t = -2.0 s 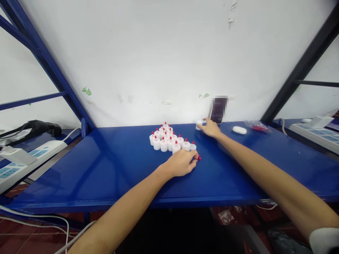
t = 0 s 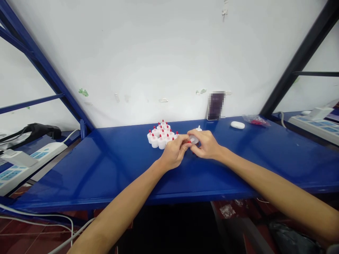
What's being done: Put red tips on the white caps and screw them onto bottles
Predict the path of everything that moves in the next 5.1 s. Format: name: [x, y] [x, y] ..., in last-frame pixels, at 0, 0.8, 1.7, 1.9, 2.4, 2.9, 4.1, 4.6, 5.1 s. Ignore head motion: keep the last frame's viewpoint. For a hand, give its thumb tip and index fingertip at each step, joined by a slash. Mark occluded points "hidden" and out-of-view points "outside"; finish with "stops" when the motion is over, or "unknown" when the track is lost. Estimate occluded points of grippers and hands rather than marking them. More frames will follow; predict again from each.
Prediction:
white nozzle cap: [194, 140] [195, 140] [199, 126] [195, 127] [190, 137] [190, 141] stops
white nozzle cap: [199, 130] [199, 130] hidden hidden hidden hidden [205, 122] [191, 142] [192, 140]
small red tip: [189, 142] [192, 146] [196, 126] [195, 124] [190, 134] stops
left hand: [190, 144]/[189, 142] [191, 151]/[193, 148] [190, 171]/[192, 168] [188, 170]/[189, 166] [189, 164]/[189, 165] [189, 165]/[190, 164] [195, 154]/[200, 154] [183, 138]/[185, 135] [187, 138]/[188, 138]
right hand: [190, 144]/[187, 139] [189, 152]/[189, 142] [194, 129]/[196, 125] [194, 127]/[192, 131] [188, 136]/[188, 139] [189, 136]/[188, 136] [200, 122]/[200, 126] [185, 143]/[186, 144] [187, 140]/[189, 143]

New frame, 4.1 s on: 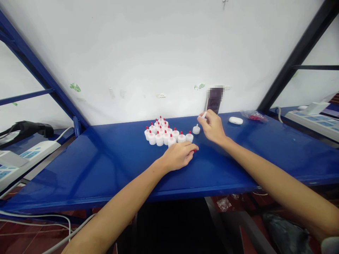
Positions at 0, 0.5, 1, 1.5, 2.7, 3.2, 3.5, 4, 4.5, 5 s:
white nozzle cap: [203, 118] [189, 139] [191, 137] [193, 133] [191, 136] [204, 131] [203, 123] [190, 132] [189, 135] [188, 135]
small red tip: hidden [183, 135] [185, 134] [186, 133] hidden hidden [199, 119] [190, 127] [189, 128] [189, 130]
left hand: [193, 151]/[198, 151] [181, 134]/[183, 132] [185, 134]/[186, 134] [184, 133]/[185, 134] [185, 137]/[189, 135] [185, 141]/[191, 135] [191, 151]/[196, 153] [196, 160]/[195, 163] [194, 157]/[196, 159] [192, 154]/[197, 148]
right hand: [198, 118]/[199, 122] [183, 140]/[184, 140] [186, 137]/[187, 140] [188, 135]/[185, 127] [187, 137]/[183, 133] [193, 131]/[199, 137] [195, 121]/[197, 127] [186, 129]/[186, 131] [186, 131]/[185, 130] [197, 128]/[198, 126]

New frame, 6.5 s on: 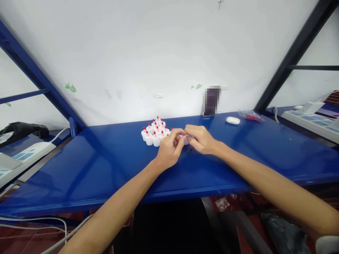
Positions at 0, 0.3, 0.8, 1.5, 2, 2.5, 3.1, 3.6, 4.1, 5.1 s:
white nozzle cap: [189, 135] [190, 136] hidden hidden hidden hidden [207, 123] hidden hidden hidden
small red tip: [184, 133] [186, 135] hidden hidden hidden hidden [204, 124] hidden hidden hidden
left hand: [186, 138]/[186, 135] [186, 138]/[187, 136] [189, 148]/[195, 140] [190, 157]/[196, 158] [190, 157]/[195, 159] [190, 157]/[194, 159] stops
right hand: [187, 138]/[191, 142] [184, 139]/[189, 142] [194, 123]/[199, 133] [198, 120]/[205, 128] [197, 119]/[195, 117] [197, 118]/[195, 119] [204, 116]/[201, 123] [203, 114]/[199, 124] [205, 118]/[199, 116] [204, 116]/[201, 118]

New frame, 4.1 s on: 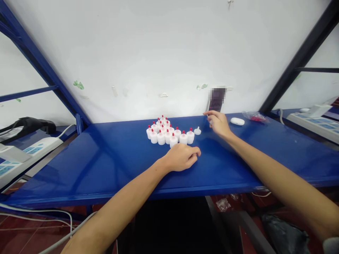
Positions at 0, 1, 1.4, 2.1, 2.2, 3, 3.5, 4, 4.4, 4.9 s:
white nozzle cap: hidden hidden [211, 118] [212, 118] [213, 118] [213, 118] [204, 122] [194, 143] [185, 143] [185, 143]
small red tip: hidden hidden [208, 117] hidden hidden hidden [203, 125] [192, 133] [184, 139] [184, 139]
left hand: [194, 155]/[198, 157] [193, 154]/[197, 156] [193, 153]/[196, 156] [193, 153]/[197, 155] [193, 153]/[197, 155] [192, 155]/[197, 157] [193, 155]/[197, 158] [204, 169]/[197, 165] [203, 161]/[197, 162] [195, 153]/[197, 149]
right hand: [209, 117]/[203, 115] [209, 116]/[206, 118] [201, 118]/[209, 121] [203, 117]/[210, 125] [203, 117]/[210, 124] [200, 119]/[201, 117] [196, 127]/[189, 118] [193, 147]/[188, 149] [200, 125]/[203, 128] [196, 132]/[195, 129]

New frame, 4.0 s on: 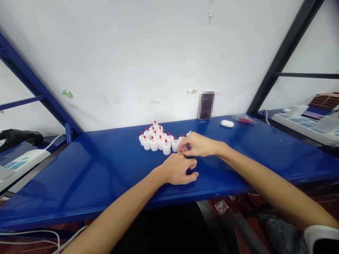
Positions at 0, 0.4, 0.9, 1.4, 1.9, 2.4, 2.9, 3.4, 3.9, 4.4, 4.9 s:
white nozzle cap: [181, 150] [172, 150] stops
small red tip: [180, 139] [172, 145] stops
small red tip: hidden [189, 151] hidden hidden hidden [186, 132] [185, 130] hidden hidden hidden hidden
left hand: [197, 173]/[190, 170] [195, 165]/[190, 166] [188, 157]/[190, 153] [187, 158]/[192, 154] [188, 158]/[194, 155] [180, 146]/[187, 133] [181, 147]/[188, 132] [181, 147]/[189, 134] [181, 148]/[188, 137] [182, 152]/[186, 144] [184, 158]/[185, 159]
right hand: [184, 152]/[180, 154] [191, 129]/[194, 132] [189, 136]/[188, 133] [188, 132]/[190, 134] [190, 132]/[190, 134] [189, 136]/[187, 136] [186, 137]/[189, 139] [185, 136]/[190, 139] [180, 139]/[186, 142] [183, 132]/[193, 140] [189, 126]/[199, 135]

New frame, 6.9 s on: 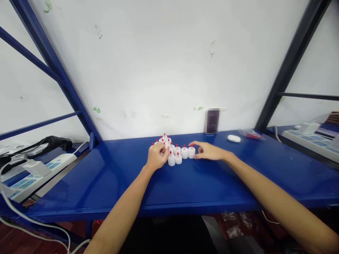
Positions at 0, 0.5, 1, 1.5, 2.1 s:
left hand: [167, 148]/[163, 154] [173, 160]/[169, 139] [172, 161]/[165, 137] [171, 156]/[163, 135] [170, 152]/[162, 134]
right hand: [195, 156]/[190, 148] [191, 153]/[189, 146] [187, 155]/[186, 148] [188, 159]/[185, 153] [183, 158]/[186, 159]

